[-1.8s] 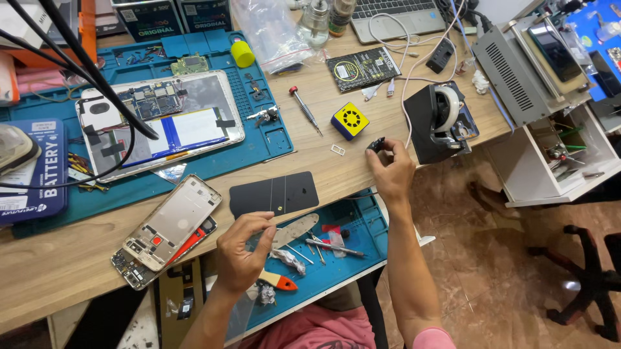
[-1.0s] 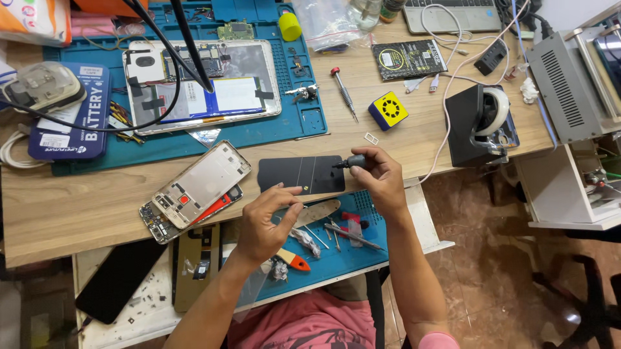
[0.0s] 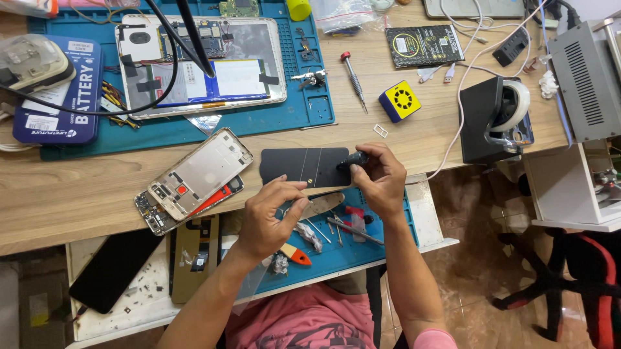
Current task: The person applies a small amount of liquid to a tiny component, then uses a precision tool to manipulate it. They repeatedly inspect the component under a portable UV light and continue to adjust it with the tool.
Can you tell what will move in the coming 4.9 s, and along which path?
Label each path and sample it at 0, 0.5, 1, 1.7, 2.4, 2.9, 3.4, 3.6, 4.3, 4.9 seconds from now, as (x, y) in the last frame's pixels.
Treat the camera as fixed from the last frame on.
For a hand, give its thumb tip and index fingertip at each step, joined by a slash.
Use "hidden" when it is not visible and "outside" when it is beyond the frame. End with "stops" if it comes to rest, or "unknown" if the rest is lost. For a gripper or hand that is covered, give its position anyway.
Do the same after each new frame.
small black dropper bottle: (356, 159) (356, 159) (355, 160) (372, 152) (357, 159) (358, 160) (357, 159) (357, 160) (445, 139) hidden
right hand: (352, 164)/(358, 147) (352, 165)/(358, 148) (352, 165)/(358, 150) (374, 157)/(379, 138) (356, 167)/(362, 149) (356, 166)/(362, 150) (355, 166)/(361, 151) (354, 167)/(360, 151) (427, 144)/(444, 131) (402, 125)/(409, 116)

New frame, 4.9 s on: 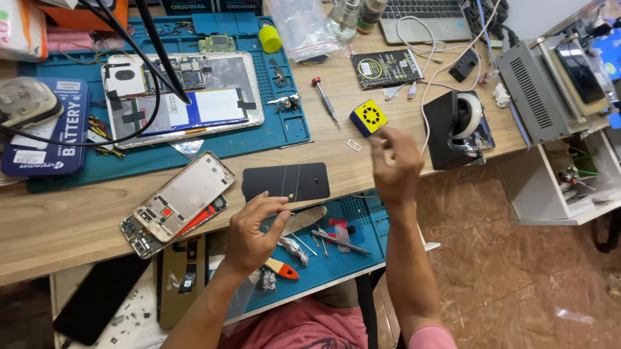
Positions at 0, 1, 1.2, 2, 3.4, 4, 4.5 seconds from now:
gray metal precision knife: (340, 242) (340, 242) (347, 245) (333, 239) (364, 218) (362, 225) (360, 205)
left hand: (289, 211)/(289, 213) (279, 202)/(282, 202) (277, 196)/(281, 197) (218, 258)/(223, 258) (297, 202)/(300, 200) (307, 203)/(308, 204) (305, 200)/(308, 202)
right hand: (370, 136)/(375, 128) (362, 228)/(351, 221) (374, 246)/(371, 241) (330, 256)/(330, 253) (366, 228)/(358, 213) (348, 214)/(343, 203) (352, 199)/(349, 193)

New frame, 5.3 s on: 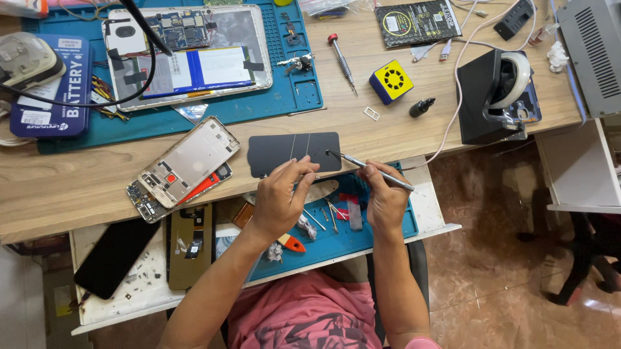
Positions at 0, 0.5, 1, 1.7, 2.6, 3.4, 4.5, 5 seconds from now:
gray metal precision knife: (376, 172) (376, 173) (376, 173) (375, 167) (416, 177) (387, 182) (366, 193) (363, 194)
left hand: (314, 174)/(315, 176) (313, 176)/(315, 176) (313, 175)/(315, 176) (311, 173)/(314, 174) (301, 195)/(309, 193) (294, 201)/(305, 196) stops
right hand: (368, 166)/(370, 161) (367, 166)/(370, 161) (368, 165)/(369, 162) (372, 162)/(370, 162) (377, 185)/(371, 176) (346, 190)/(347, 184) (326, 205)/(327, 191) (325, 205)/(324, 193)

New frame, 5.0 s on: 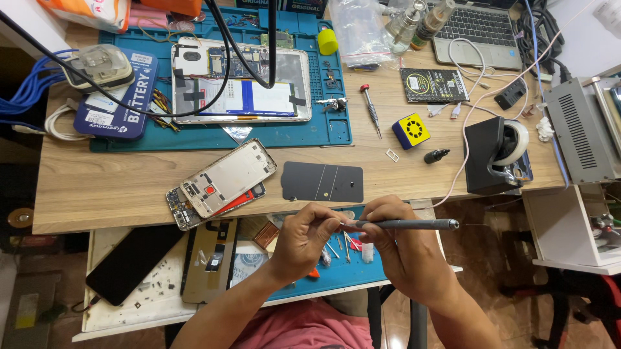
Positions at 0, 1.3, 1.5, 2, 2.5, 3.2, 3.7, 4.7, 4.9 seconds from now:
gray metal precision knife: (408, 224) (422, 209) (421, 214) (424, 214) (420, 205) (382, 227) (377, 229) (372, 226) (375, 224)
tiny phone component: (345, 224) (343, 226) (343, 226) (344, 226) (337, 213) (345, 216) stops
right hand: (373, 230)/(370, 220) (374, 216)/(380, 216) (375, 219)/(379, 217) (381, 218)/(385, 218) (385, 197)/(390, 198) (365, 211)/(371, 210) stops

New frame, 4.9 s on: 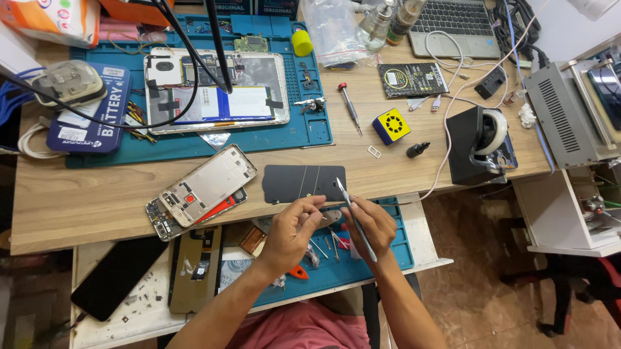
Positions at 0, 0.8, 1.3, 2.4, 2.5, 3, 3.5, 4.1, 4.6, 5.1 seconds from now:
gray metal precision knife: (356, 222) (393, 201) (384, 206) (373, 210) stops
right hand: (342, 208)/(348, 206) (357, 202)/(356, 210) (349, 211)/(350, 214) (337, 213)/(346, 214) (336, 213)/(343, 213) (332, 215)/(342, 215) stops

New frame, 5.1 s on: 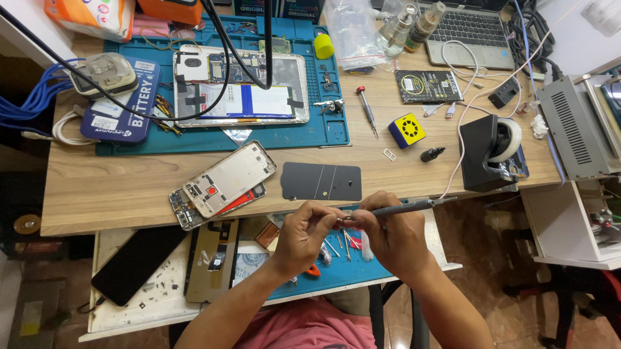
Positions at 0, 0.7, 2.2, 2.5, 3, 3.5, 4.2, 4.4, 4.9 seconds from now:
gray metal precision knife: (394, 209) (391, 208) (413, 253) (386, 270) (396, 239) (391, 237) (389, 240) (388, 241) (384, 237)
tiny phone component: (340, 220) (340, 220) (335, 214) (334, 213) (339, 225) (341, 225) (344, 229) (344, 230) (344, 234)
left hand: (332, 215)/(337, 217) (332, 214)/(337, 216) (330, 214)/(333, 212) (326, 212)/(330, 212) (333, 219)/(340, 223) (335, 221)/(341, 221) (339, 220)/(343, 222) (340, 223)/(344, 224) (342, 225)/(346, 230)
right hand: (353, 211)/(363, 212) (353, 212)/(362, 213) (371, 233)/(373, 229) (363, 251)/(363, 244) (384, 235)/(383, 232) (382, 231)/(379, 230) (384, 236)/(373, 230) (379, 242)/(373, 231) (374, 240)/(377, 232)

